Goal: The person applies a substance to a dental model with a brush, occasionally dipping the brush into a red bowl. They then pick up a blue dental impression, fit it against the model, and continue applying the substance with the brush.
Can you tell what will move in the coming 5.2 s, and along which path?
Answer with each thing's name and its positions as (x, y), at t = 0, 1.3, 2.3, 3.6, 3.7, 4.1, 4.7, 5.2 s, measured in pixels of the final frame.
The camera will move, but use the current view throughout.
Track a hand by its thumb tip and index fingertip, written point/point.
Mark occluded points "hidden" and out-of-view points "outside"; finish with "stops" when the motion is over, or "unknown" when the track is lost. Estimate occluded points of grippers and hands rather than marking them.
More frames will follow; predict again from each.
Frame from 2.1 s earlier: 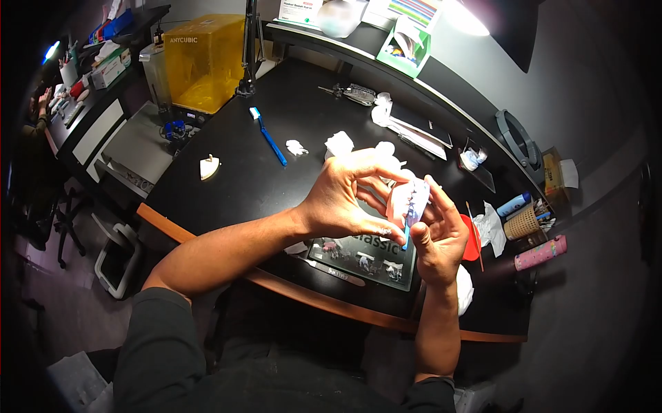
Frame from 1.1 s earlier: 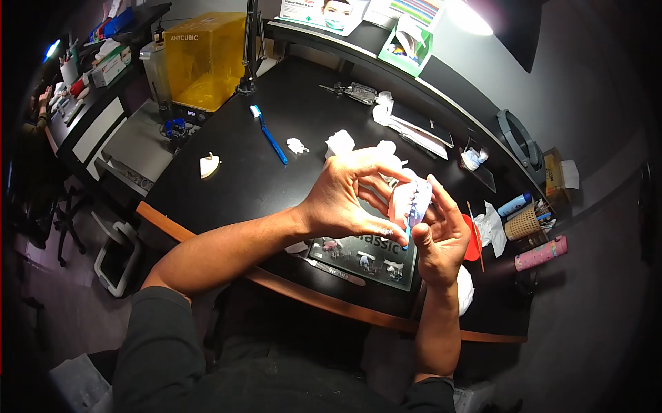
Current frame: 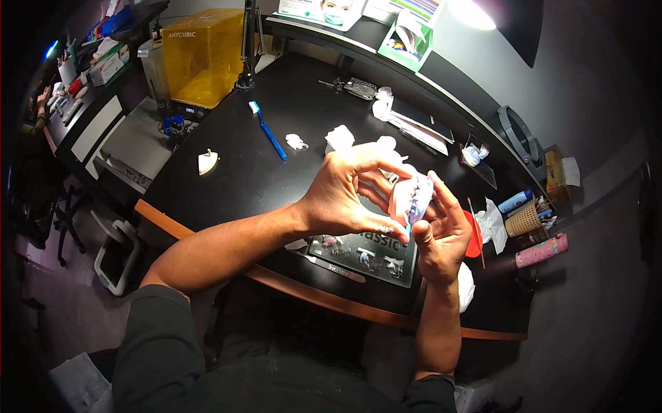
pale pink dental model: (402, 198) (401, 200) (402, 200) (399, 200) (399, 200) (396, 192) (391, 187) (391, 185)
blue dental impression: (422, 197) (422, 198) (421, 199) (419, 199) (419, 199) (415, 189) (415, 179) (416, 176)
left hand: (403, 239)/(411, 178) (402, 240)/(411, 179) (403, 239)/(410, 178) (396, 237)/(408, 178) (398, 236)/(407, 179) (398, 228)/(405, 173) (399, 228)/(402, 161) (398, 226)/(402, 158)
right hand: (415, 228)/(431, 174) (414, 228)/(430, 175) (413, 229)/(430, 174) (407, 230)/(426, 176) (408, 230)/(425, 177) (404, 220)/(421, 169) (403, 218)/(421, 154) (406, 215)/(423, 154)

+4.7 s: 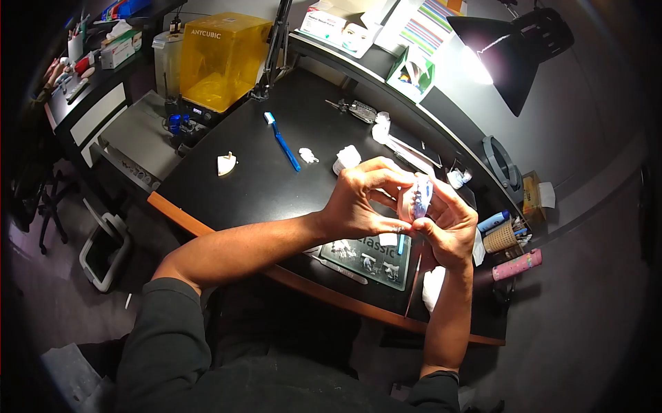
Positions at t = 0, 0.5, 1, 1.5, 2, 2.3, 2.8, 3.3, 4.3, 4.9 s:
pale pink dental model: (407, 200) (407, 199) (405, 197) (404, 193) (403, 192) (405, 190) (405, 188) (401, 179) (395, 167) (396, 165)
blue dental impression: (423, 195) (424, 194) (421, 191) (420, 188) (420, 187) (421, 186) (420, 185) (438, 212) (425, 205) (425, 205)
left hand: (410, 233)/(416, 181) (410, 231)/(418, 179) (409, 225)/(413, 177) (408, 218)/(411, 174) (408, 217)/(412, 175) (409, 214)/(410, 172) (410, 214)/(410, 170) (408, 203)/(398, 156) (410, 195)/(387, 149) (409, 192)/(389, 147)
right hand: (413, 225)/(428, 176) (415, 223)/(429, 176) (413, 215)/(424, 172) (412, 214)/(422, 172) (413, 214)/(423, 171) (413, 211)/(424, 169) (414, 209)/(425, 162) (445, 228)/(439, 186) (439, 203)/(415, 163) (435, 203)/(418, 159)

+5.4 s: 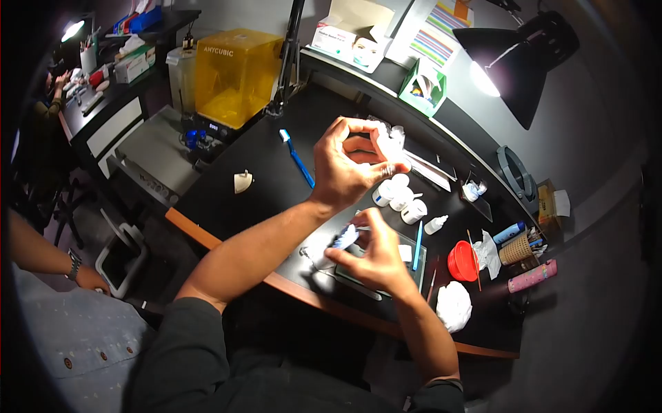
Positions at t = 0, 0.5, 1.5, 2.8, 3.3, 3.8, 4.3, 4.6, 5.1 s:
pale pink dental model: (386, 146) (388, 153) (395, 164) (413, 189) (409, 187) (409, 197) (412, 201) (409, 208) (415, 223)
blue dental impression: (344, 239) (315, 243) hidden (302, 224) stops
thin brush with red-brown handle: (431, 284) (431, 284) (424, 300) (456, 240) (503, 261) (493, 298) (492, 306) (477, 262) (462, 254)
left hand: (400, 165)/(376, 128) (408, 176)/(383, 137) (408, 184)/(389, 145) (419, 215)/(418, 170) (415, 211)/(414, 170) (413, 217)/(412, 177) (418, 222)/(418, 186) (414, 228)/(419, 192) (408, 244)/(424, 209)
right hand: (330, 250)/(354, 222) (299, 250)/(318, 220) (432, 303)/(426, 301) (457, 258)/(455, 229) (498, 255)/(494, 256) (489, 295)/(490, 293) (493, 310)/(491, 289) (467, 257)/(464, 249) (450, 251)/(450, 239)

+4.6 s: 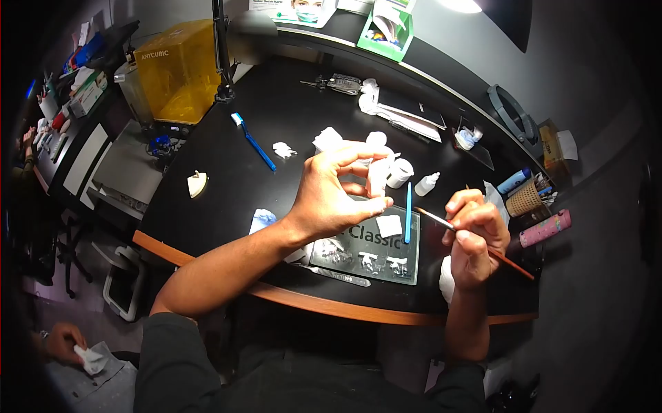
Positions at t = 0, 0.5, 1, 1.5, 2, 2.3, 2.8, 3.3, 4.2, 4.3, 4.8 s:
pale pink dental model: (379, 178) (390, 196) (395, 205) (398, 209) (396, 209) (391, 214) (388, 216) stops
thin brush with red-brown handle: (475, 243) (455, 235) (449, 252) (448, 254) (445, 253) (450, 250) (446, 252) (443, 252) (439, 257) stops
left hand: (388, 203)/(388, 155) (384, 224)/(399, 175) (390, 234)/(406, 184) (388, 238)/(410, 188) (388, 238)/(411, 189) (377, 238)/(405, 194) (375, 241)/(403, 198) (373, 244)/(402, 199) (372, 245)/(396, 204) stops
right hand: (462, 235)/(457, 224) (439, 228)/(437, 213) (426, 235)/(430, 228) (421, 246)/(429, 236) (420, 255)/(426, 234) (427, 242)/(429, 233) (418, 243)/(421, 233) (414, 245)/(421, 235) (409, 254)/(416, 239) stops

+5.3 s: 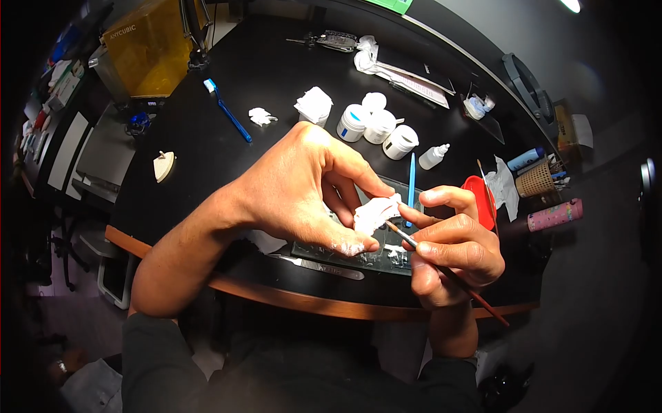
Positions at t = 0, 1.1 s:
right hand: (410, 252)/(416, 244) (395, 271)/(401, 252)

